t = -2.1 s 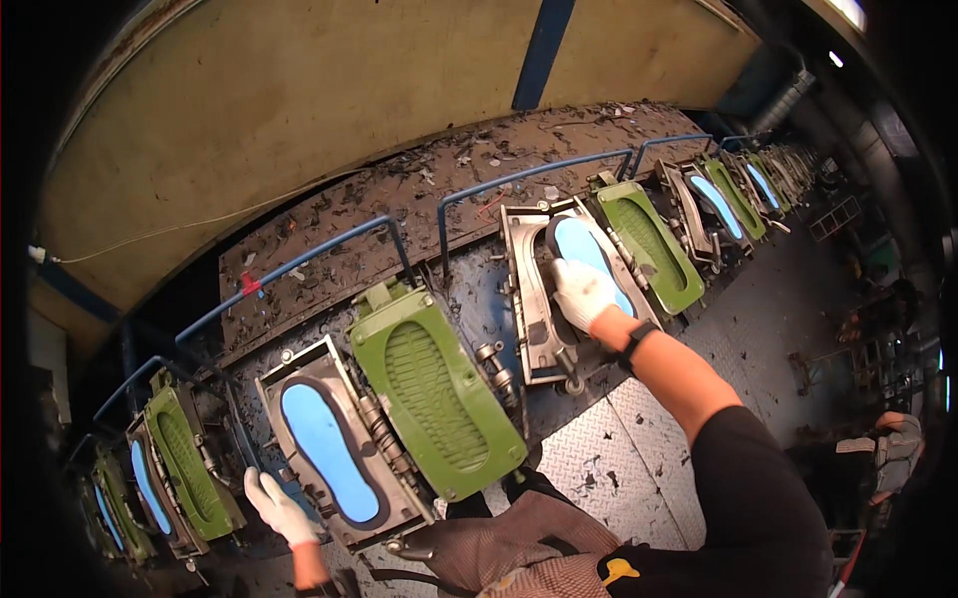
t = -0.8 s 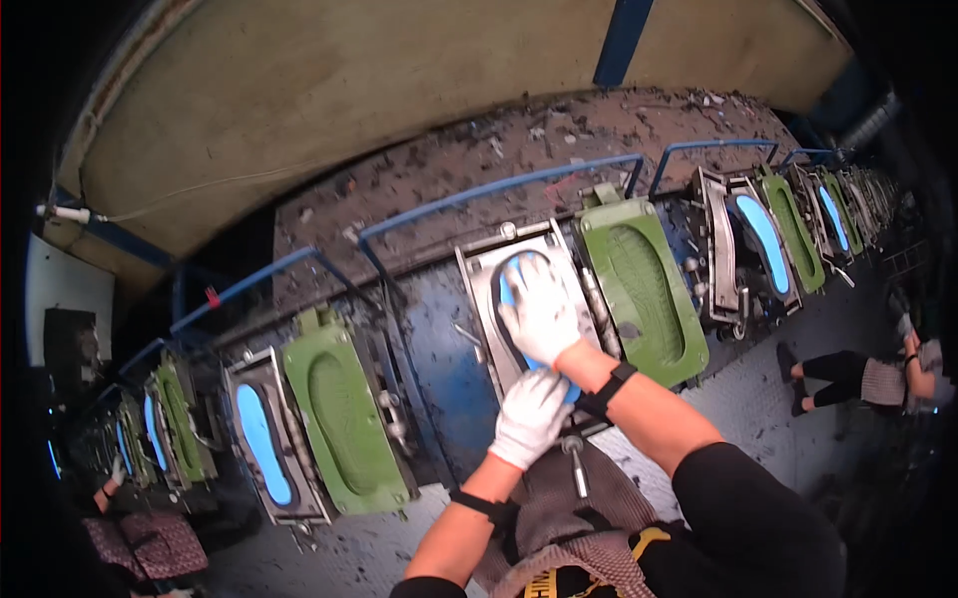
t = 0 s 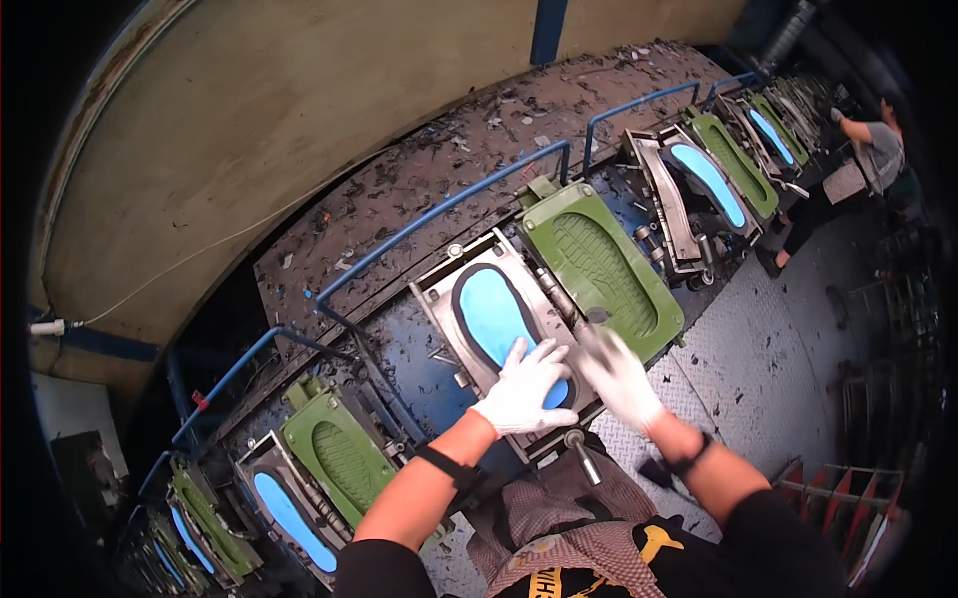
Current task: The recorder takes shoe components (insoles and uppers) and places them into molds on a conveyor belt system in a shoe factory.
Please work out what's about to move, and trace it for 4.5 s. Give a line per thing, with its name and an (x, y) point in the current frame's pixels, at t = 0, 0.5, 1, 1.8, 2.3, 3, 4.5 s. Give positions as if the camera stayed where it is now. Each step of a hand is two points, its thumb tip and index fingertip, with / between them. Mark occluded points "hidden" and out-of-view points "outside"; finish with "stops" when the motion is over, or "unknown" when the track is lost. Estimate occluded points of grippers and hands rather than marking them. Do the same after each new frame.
blue insole with black rim: (506, 332) (519, 325) (519, 325) (534, 304) (583, 282) stops
blue insole with black rim: (707, 184) (707, 184) (707, 184) (707, 184) (707, 184) (720, 183) (723, 169)
hinged metal mold frame: (663, 202) (663, 202) (663, 202) (663, 202) (663, 202) (686, 205) (740, 169)
metal locking handle: (584, 459) (606, 421) (609, 422) (609, 422) hidden hidden hidden
metal locking handle: hidden hidden hidden (726, 238) (726, 238) (726, 238) (780, 249)
left hand: (564, 413)/(567, 366) (544, 377)/(532, 326) (454, 411)/(460, 411) (561, 388)/(553, 366) (654, 338)/(648, 314) (725, 243)/(687, 255) (765, 226)/(749, 198)
right hand: (579, 374)/(575, 340) (613, 441)/(614, 423) (565, 363)/(572, 359) (572, 376)/(570, 363) (739, 241)/(744, 238) (691, 146)/(683, 146) (773, 261)/(779, 265)

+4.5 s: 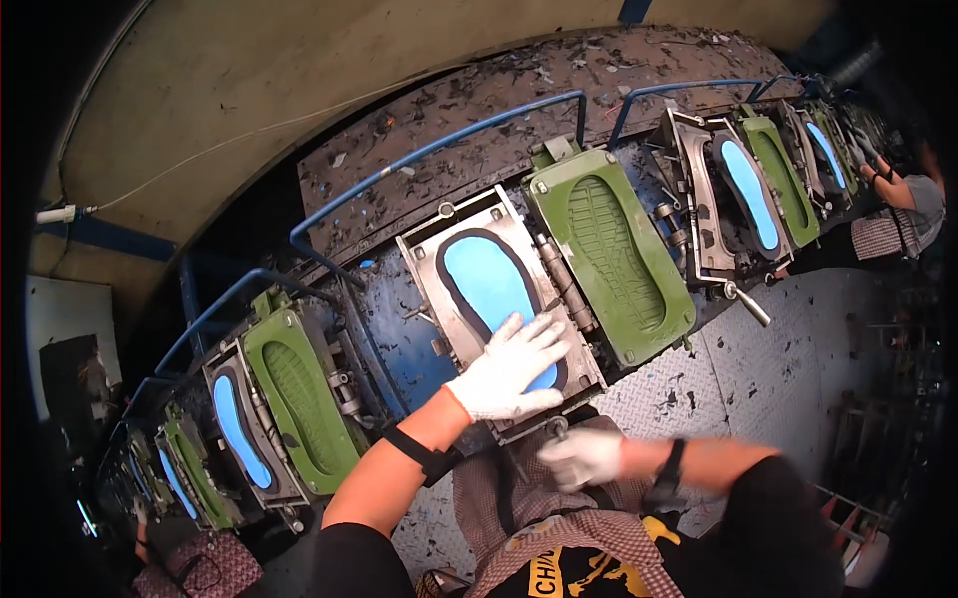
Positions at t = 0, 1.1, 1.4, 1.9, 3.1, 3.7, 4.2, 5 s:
blue insole with black rim: (498, 306) (531, 311) stops
blue insole with black rim: (748, 193) (717, 182) (715, 203) (763, 200) (700, 213) (689, 224) (736, 195) (771, 186)
blue insole with black rim: (826, 154) (826, 154) (826, 154) (826, 154) (826, 154) (826, 154) (826, 154) (807, 145)
hinged metal mold frame: (696, 197) (696, 197) (692, 199) (715, 217) (756, 198) stops
hinged metal mold frame: hidden (801, 155) (801, 155) (801, 155) (801, 155) (801, 155) (801, 155) (796, 137)
metal locking handle: (560, 446) (587, 441) (587, 441) hidden hidden hidden hidden hidden
metal locking handle: (748, 305) (748, 305) (748, 305) (748, 305) (748, 305) (814, 264) (798, 261) hidden
left hand: (559, 401)/(566, 342) (759, 343)/(773, 325) (704, 268)/(676, 244) (723, 243)/(693, 250) (760, 273)/(761, 240) (637, 220)/(640, 222) (761, 255)/(757, 240) (804, 179)/(790, 162)
right hand: (548, 450)/(560, 456) (691, 176)/(695, 186) (705, 183)/(702, 178) (774, 176)/(770, 147) (784, 297)/(773, 303) (804, 286)/(789, 269) (787, 282)/(780, 285) (793, 130)/(788, 131)

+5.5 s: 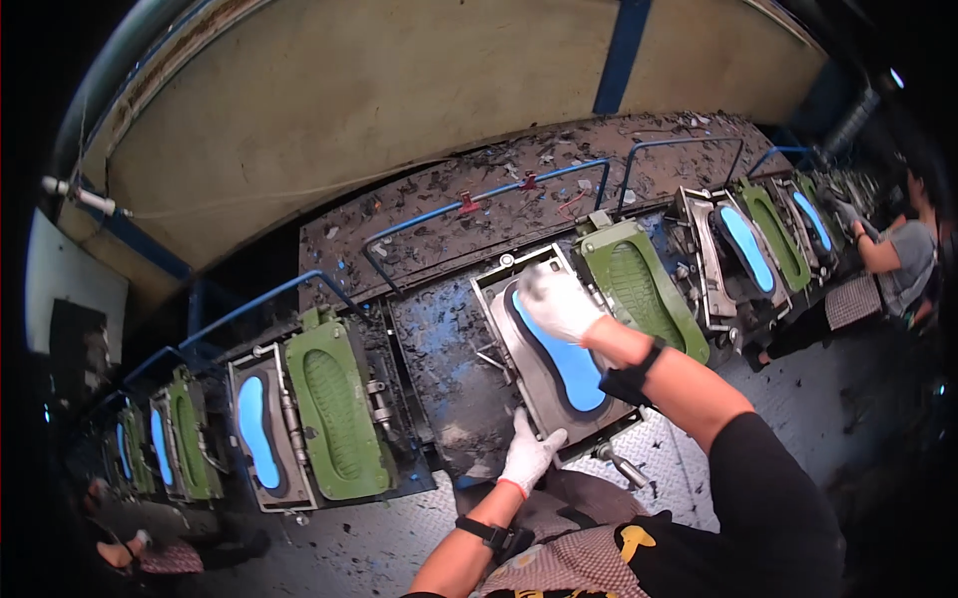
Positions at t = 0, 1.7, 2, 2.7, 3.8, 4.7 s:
blue insole with black rim: (561, 347) (566, 339) (573, 328) stops
blue insole with black rim: (747, 248) (747, 248) (747, 248) (757, 241) (760, 239) (766, 234)
hinged metal mold frame: (704, 257) (704, 257) (704, 257) (704, 257) (739, 249) (763, 232)
metal locking handle: (623, 466) (608, 491) (617, 466) (587, 473) hidden hidden
left hand: (568, 433)/(521, 409) (604, 434)/(617, 383) (500, 351)/(492, 336) (486, 380)/(465, 372) (766, 301)/(743, 275) (774, 297)/(773, 278)
right hand: (528, 289)/(530, 288) (609, 485)/(604, 490) (635, 472)/(629, 452) (732, 250)/(731, 247) (751, 266)/(744, 244) (728, 213)/(726, 204)

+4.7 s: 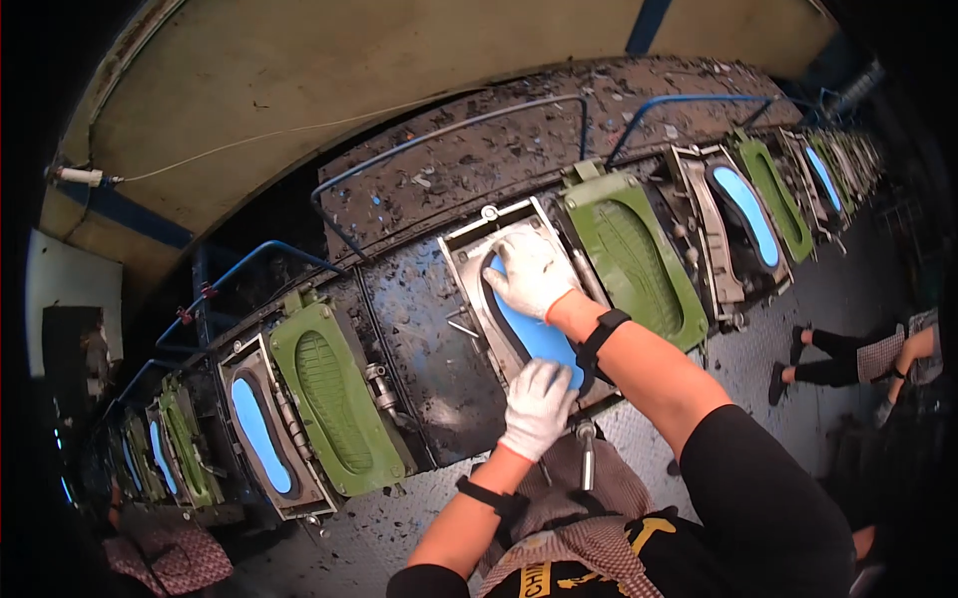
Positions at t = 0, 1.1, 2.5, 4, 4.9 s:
blue insole with black rim: (531, 321) (556, 304) stops
hinged metal mold frame: (700, 232) (700, 232) (705, 245) (735, 217) (735, 217)
metal locking handle: (587, 456) (610, 414) hidden hidden hidden
metal locking handle: hidden hidden (782, 331) (783, 318) (790, 298)
left hand: (571, 395)/(567, 372) (448, 362)/(446, 361) (753, 287)/(709, 273) (767, 280)/(766, 249) (648, 277)/(631, 279)
right hand: (495, 274)/(506, 253) (622, 419)/(619, 400) (728, 209)/(722, 181) (780, 327)/(784, 335) (762, 266)/(761, 267)

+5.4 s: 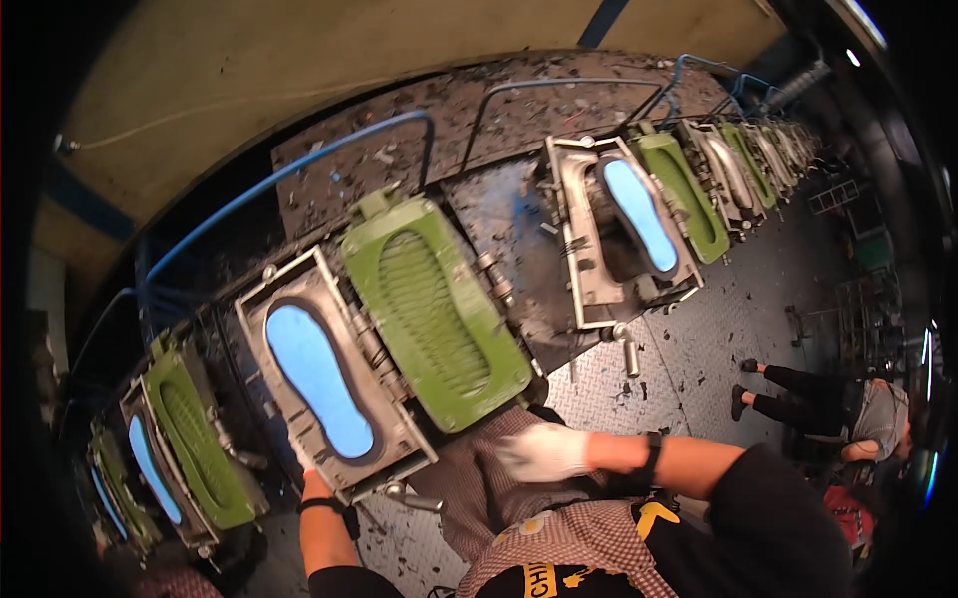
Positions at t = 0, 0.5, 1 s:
left hand: (308, 408)/(325, 400) (595, 429)/(587, 395) (573, 310)/(531, 297)
right hand: (513, 465)/(516, 459) (587, 202)/(587, 199) (590, 199)/(587, 192)

